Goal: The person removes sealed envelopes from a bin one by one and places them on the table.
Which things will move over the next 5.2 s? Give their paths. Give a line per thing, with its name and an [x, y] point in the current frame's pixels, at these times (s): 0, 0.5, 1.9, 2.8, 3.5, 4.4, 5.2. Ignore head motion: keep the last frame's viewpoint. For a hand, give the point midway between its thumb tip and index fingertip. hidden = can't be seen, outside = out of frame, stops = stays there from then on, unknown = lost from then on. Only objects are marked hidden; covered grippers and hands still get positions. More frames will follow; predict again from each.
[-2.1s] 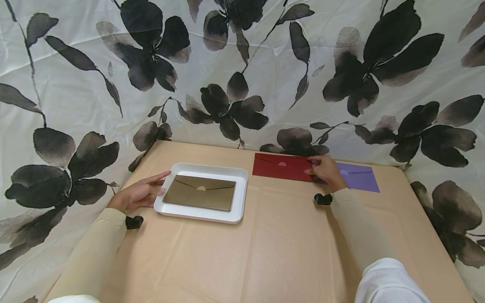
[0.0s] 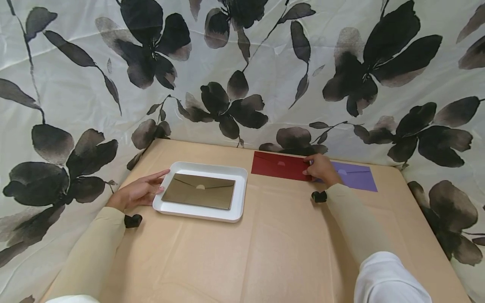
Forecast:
right hand: [303, 167] [303, 168] [282, 177] [265, 179] [255, 183] [236, 186] [225, 176]

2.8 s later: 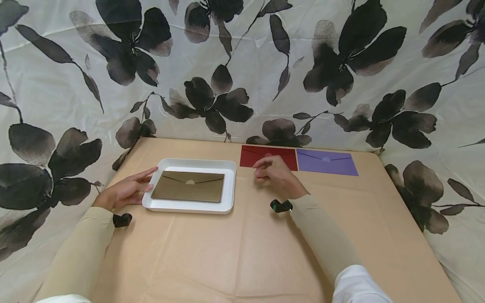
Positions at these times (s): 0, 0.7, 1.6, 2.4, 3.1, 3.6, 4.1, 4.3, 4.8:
right hand: [253, 171] [243, 176] [225, 180] [213, 171] [214, 168] [213, 168] [216, 171] [213, 173] [211, 174]

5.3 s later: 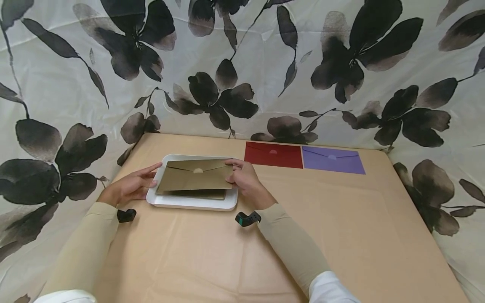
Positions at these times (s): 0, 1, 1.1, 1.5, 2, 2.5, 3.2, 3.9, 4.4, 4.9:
gold envelope: [198, 174] [212, 174] [213, 174] [218, 175] [230, 174] [241, 176] [253, 177] [263, 179] [271, 181] [280, 183]
right hand: [222, 171] [238, 170] [239, 170] [244, 171] [257, 170] [268, 172] [280, 174] [292, 176] [298, 177] [307, 180]

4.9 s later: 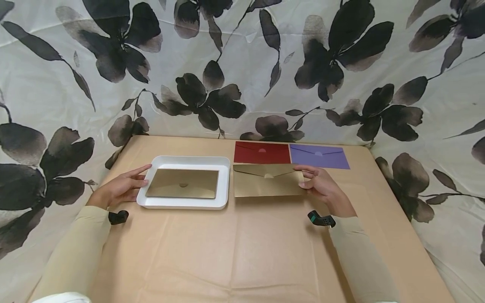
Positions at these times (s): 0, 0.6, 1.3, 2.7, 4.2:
gold envelope: [268, 180] [280, 182] [291, 183] [311, 182] [323, 182]
right hand: [294, 176] [306, 179] [317, 179] [336, 180] [348, 181]

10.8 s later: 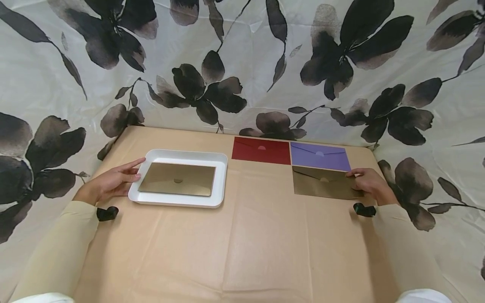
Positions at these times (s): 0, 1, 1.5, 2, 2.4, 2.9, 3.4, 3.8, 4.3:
right hand: [351, 183] [351, 182] [351, 182] [352, 182] [352, 183] [351, 183] [334, 179] [321, 181] [311, 181]

